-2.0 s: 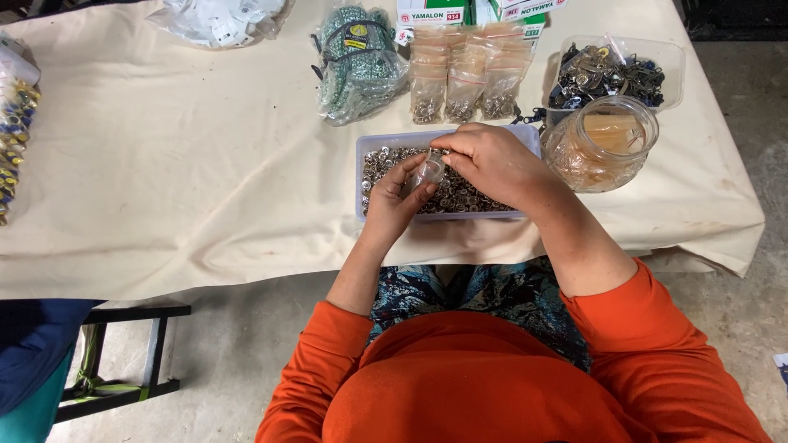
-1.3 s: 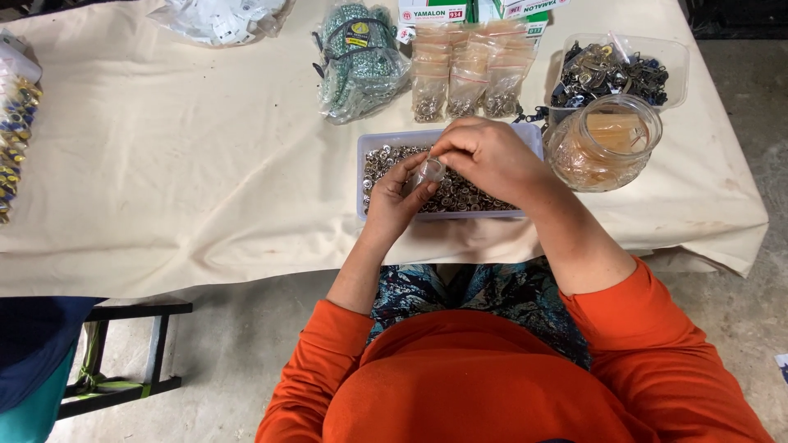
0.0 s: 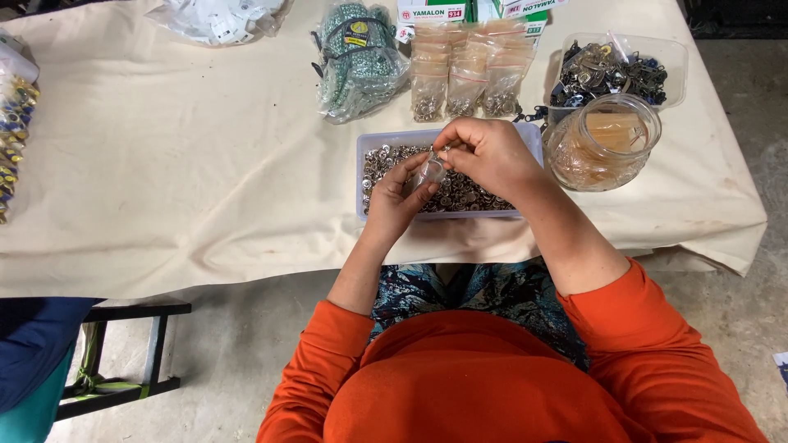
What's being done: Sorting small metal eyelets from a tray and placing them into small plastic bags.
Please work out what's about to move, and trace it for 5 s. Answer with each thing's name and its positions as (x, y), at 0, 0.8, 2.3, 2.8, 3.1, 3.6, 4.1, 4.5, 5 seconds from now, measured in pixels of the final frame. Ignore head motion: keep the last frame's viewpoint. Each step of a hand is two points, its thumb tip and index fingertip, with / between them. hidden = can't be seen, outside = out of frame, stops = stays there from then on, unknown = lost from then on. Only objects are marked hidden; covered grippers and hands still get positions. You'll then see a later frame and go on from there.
small clear zip bag of eyelets: (426, 174) (425, 172) (427, 172) (426, 173) (428, 170) (442, 168) (450, 173) (455, 177) (502, 87)
left hand: (437, 186)/(427, 153) (438, 187)/(426, 154) (438, 186)/(426, 154) (436, 186)/(424, 155) (435, 186)/(429, 156) (441, 193)/(441, 170) (444, 195)/(444, 188) (443, 200)/(446, 190) (462, 238)/(440, 194)
right hand: (449, 154)/(439, 149) (448, 151)/(436, 147) (449, 141)/(437, 145) (441, 149)/(430, 152) (445, 169)/(426, 152) (437, 156)/(436, 121) (459, 156)/(457, 163) (458, 191)/(449, 177) (516, 84)/(513, 86)

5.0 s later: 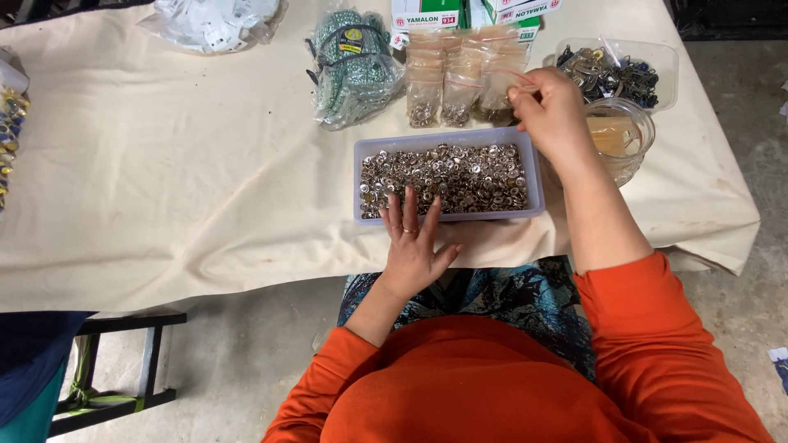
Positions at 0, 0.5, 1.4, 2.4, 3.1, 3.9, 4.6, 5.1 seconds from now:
small clear zip bag: hidden hidden hidden (632, 107) (457, 201) (436, 210) (445, 209) (449, 214)
small clear zip bag: hidden hidden hidden hidden (479, 195) (597, 128) (618, 122) (618, 122)
left hand: (461, 244)/(438, 201) (467, 243)/(445, 205) (469, 246)/(448, 200) (470, 243)/(440, 193) (445, 200)/(453, 196) (436, 203)/(437, 209) (458, 207)/(457, 205) (458, 216)/(459, 209)
right hand: (512, 91)/(509, 93) (500, 96)/(497, 80) (479, 127)/(479, 123) (676, 113)/(671, 111) (466, 212)/(475, 183) (581, 128)/(584, 157) (468, 211)/(460, 199) (459, 220)/(457, 208)

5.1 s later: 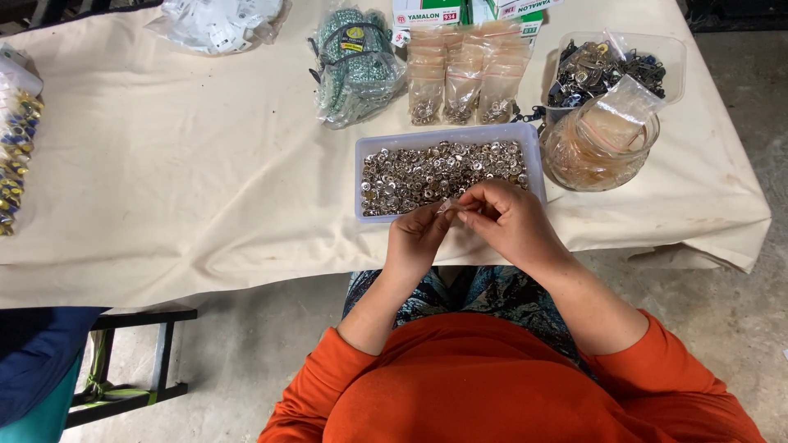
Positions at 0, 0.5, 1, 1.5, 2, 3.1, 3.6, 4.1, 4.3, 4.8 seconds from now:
small clear zip bag: (448, 210) (455, 226) (451, 255) (447, 283) (450, 265) (418, 172) stops
left hand: (457, 212)/(460, 205) (461, 223)/(470, 212) (468, 245)/(480, 229) (461, 288)/(472, 267) (466, 276)/(478, 245) (437, 183)/(419, 149) (437, 181)/(421, 151) stops
right hand: (458, 216)/(455, 204) (466, 233)/(459, 225) (469, 260)/(463, 270) (463, 282)/(453, 289) (450, 204)/(416, 180) (452, 145)/(441, 133) (439, 152)/(426, 144) (435, 146)/(419, 143) (438, 151)/(426, 149) (435, 151)/(420, 156)

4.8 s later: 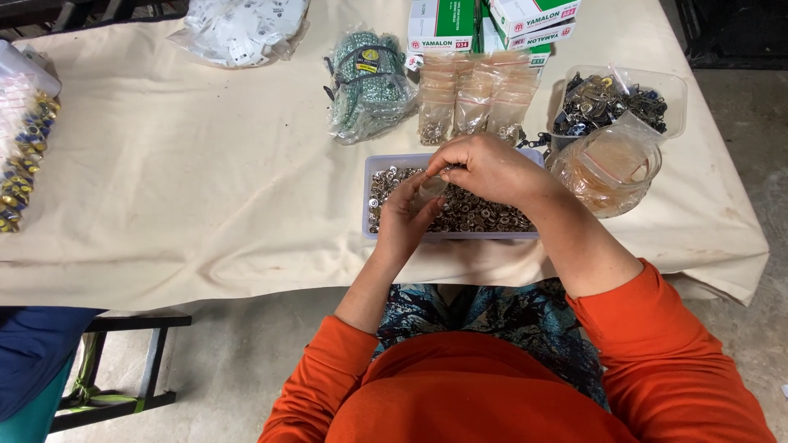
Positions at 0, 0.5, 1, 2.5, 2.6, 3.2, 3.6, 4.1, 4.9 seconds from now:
right hand: (446, 173)/(432, 176) (449, 174)/(433, 175) (443, 170)/(429, 172) (452, 169)/(445, 165) (445, 173)/(438, 169) (442, 176)/(434, 174) (443, 172)/(435, 171) (454, 165)/(445, 164) (466, 175)/(463, 176)

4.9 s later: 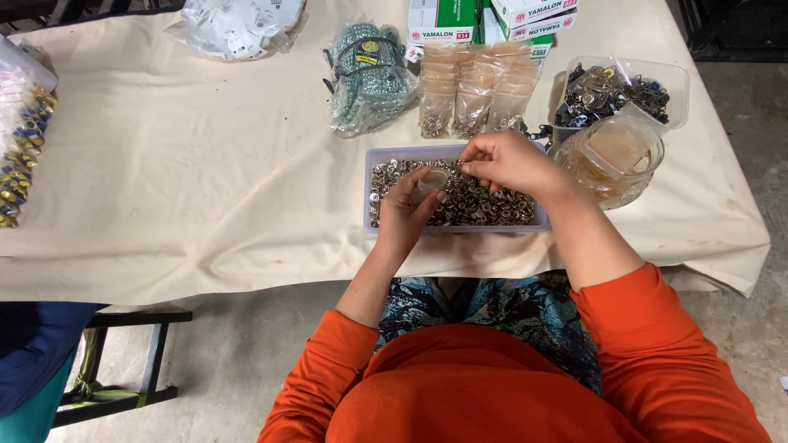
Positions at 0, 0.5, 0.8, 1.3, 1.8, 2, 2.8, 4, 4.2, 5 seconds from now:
right hand: (468, 167)/(465, 168) (455, 168)/(449, 167) (455, 172)/(446, 168) (442, 169)/(436, 171) (472, 198)/(461, 181) (479, 174)/(469, 173) (457, 168)/(446, 167) (445, 169)/(431, 167) (449, 166)/(437, 163) (475, 211)/(467, 187)

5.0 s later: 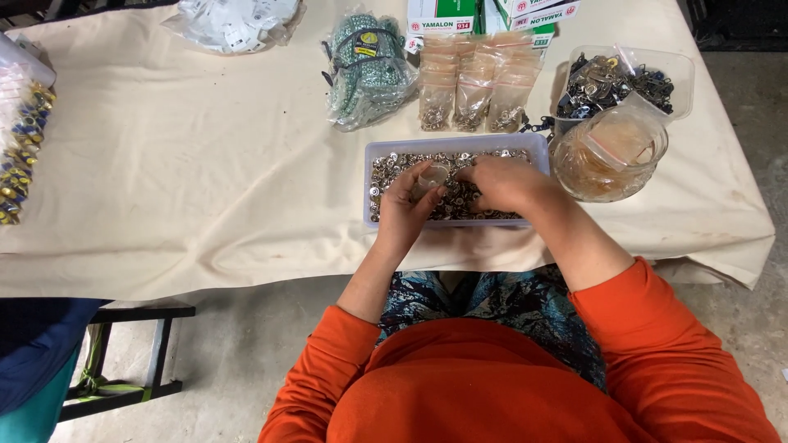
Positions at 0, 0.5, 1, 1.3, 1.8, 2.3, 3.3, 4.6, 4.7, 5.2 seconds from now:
right hand: (475, 203)/(466, 180) (474, 153)/(467, 152) (441, 154)/(434, 153) (437, 160)/(429, 162) (440, 155)/(431, 155) (447, 155)/(439, 157) (451, 156)/(443, 155) (461, 185)/(451, 177) (454, 212)/(450, 195) (473, 170)/(466, 165)

